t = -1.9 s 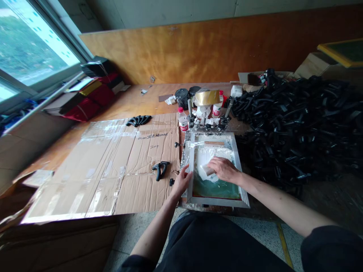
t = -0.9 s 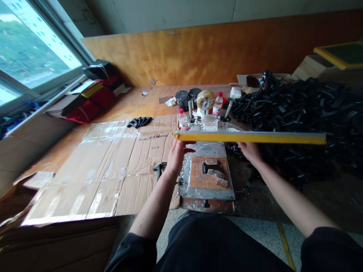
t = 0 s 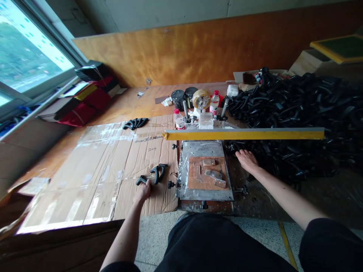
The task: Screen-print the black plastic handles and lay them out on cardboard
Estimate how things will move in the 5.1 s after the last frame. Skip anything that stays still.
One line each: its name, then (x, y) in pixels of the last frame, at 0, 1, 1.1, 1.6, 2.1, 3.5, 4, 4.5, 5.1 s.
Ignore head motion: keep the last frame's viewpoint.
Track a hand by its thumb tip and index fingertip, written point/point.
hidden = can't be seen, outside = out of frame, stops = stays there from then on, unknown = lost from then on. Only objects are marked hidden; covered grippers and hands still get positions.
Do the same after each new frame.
aluminium screen-printing frame: (227, 134) (217, 172) (215, 170) (213, 169) (213, 169) (213, 169) (213, 169) (216, 172) (213, 170)
small ink-covered squeegee: (206, 121) (206, 121) (206, 121) (209, 179) (206, 159) (205, 119) (205, 119) (205, 119) (208, 176)

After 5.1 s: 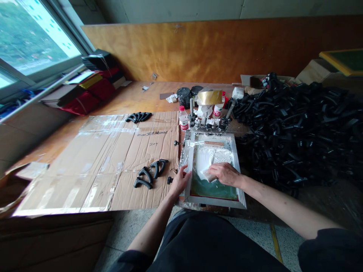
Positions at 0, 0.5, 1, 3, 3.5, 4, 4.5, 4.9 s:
aluminium screen-printing frame: (213, 169) (213, 169) (233, 132) (217, 170) (214, 168) (214, 168) (234, 131) (230, 125)
small ink-covered squeegee: (209, 175) (211, 159) (213, 119) (213, 119) (210, 177) (211, 158) (213, 116) (213, 116)
black plastic handle: hidden hidden hidden hidden hidden hidden (212, 170) (203, 168)
left hand: (190, 171)/(188, 167) (191, 171)/(189, 166) (178, 129)/(190, 130) (188, 167)/(188, 162) (189, 173)/(187, 166) (190, 172)/(187, 165) (177, 128)/(190, 132) (204, 175)/(208, 179)
right hand: (215, 172)/(211, 175) (208, 166)/(204, 160) (229, 151)/(231, 154) (242, 151)/(239, 150) (214, 173)/(209, 175) (209, 164)/(205, 156) unknown

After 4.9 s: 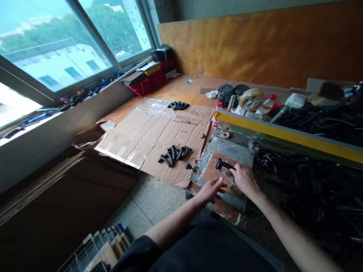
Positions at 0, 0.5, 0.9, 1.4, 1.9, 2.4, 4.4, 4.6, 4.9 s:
aluminium screen-printing frame: (278, 136) (278, 136) (278, 136) (278, 136) (278, 136) (278, 136) (278, 136) (278, 136) (260, 143)
black plastic handle: (186, 151) (175, 148) (172, 145) (177, 146) (189, 153) stops
black plastic handle: (180, 153) (180, 153) (180, 153) (176, 161) (182, 149) (181, 150) (180, 114) stops
black plastic handle: (174, 153) (174, 153) (171, 157) (168, 161) (172, 148) (173, 147) (177, 114) stops
black plastic handle: (170, 156) (170, 156) (166, 161) (162, 161) (166, 148) (167, 147) (173, 113) stops
black plastic handle: (165, 159) (165, 159) (164, 163) (160, 165) (162, 149) (161, 147) (169, 113) stops
black plastic handle: (225, 165) (148, 164) (148, 159) (147, 160) (149, 145) (149, 145) (165, 114) stops
black plastic handle: hidden hidden hidden hidden hidden hidden (295, 186) (241, 175) (230, 169)
left hand: (222, 173)/(225, 179) (160, 164)/(166, 170) (164, 163)/(167, 171) (165, 164)/(168, 172) (160, 150)/(160, 157) (171, 157)/(169, 150) unknown
right hand: (229, 170)/(231, 172) (177, 153)/(179, 154) (173, 151)/(177, 150) (178, 152)/(182, 151) (172, 152)/(175, 152) (173, 154)/(175, 152) (288, 192)/(281, 184) (242, 177)/(235, 171) (226, 170)/(224, 167)

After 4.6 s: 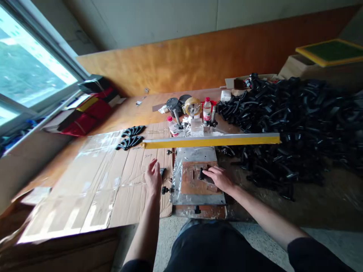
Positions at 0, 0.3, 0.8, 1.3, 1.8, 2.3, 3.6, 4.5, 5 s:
aluminium screen-printing frame: (207, 140) (207, 140) (205, 175) (204, 174) (204, 174) (209, 145) (217, 136) (213, 156) (207, 174)
small ink-covered squeegee: (197, 126) (197, 126) (197, 126) (196, 180) (194, 176) (188, 130) stops
black plastic handle: (206, 175) (196, 174) hidden hidden hidden (192, 175) (148, 173) (139, 185) (139, 185)
left hand: (157, 163)/(157, 160) (159, 138)/(164, 138) (174, 172)/(178, 169) (181, 178)/(180, 172) (182, 178)/(180, 172) (158, 143)/(169, 142) (156, 170)/(157, 174) (159, 154)/(171, 153) (179, 180)/(178, 172)
right hand: (211, 174)/(205, 171) (197, 175)/(195, 172) unknown

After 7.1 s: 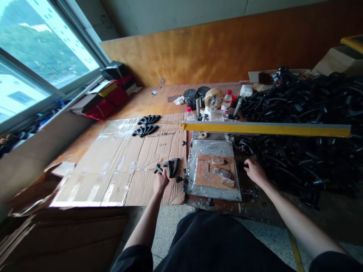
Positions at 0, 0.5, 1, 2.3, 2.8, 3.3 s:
aluminium screen-printing frame: (244, 128) (244, 128) (226, 169) (230, 161) (239, 131) (239, 131)
black plastic handle: (247, 165) (215, 167) hidden hidden (214, 165) (151, 178)
right hand: (245, 167)/(242, 165) (220, 167)/(214, 166) (248, 145)/(246, 142) (246, 124)/(244, 122) (218, 168)/(219, 171) (205, 183)/(204, 185)

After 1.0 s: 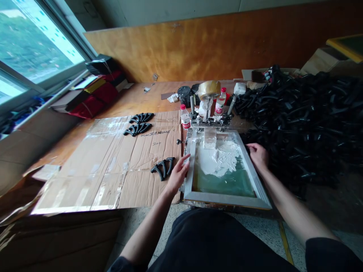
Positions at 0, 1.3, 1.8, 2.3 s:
aluminium screen-printing frame: (221, 167) (224, 159) (234, 128) (234, 128)
black plastic handle: hidden hidden (209, 163) (145, 179)
left hand: (188, 162)/(190, 156) (181, 148)/(192, 150) (207, 165)/(211, 169) (148, 175)/(151, 183)
right hand: (242, 143)/(240, 139) (240, 122)/(238, 119) (213, 166)/(214, 168) (200, 181)/(199, 183)

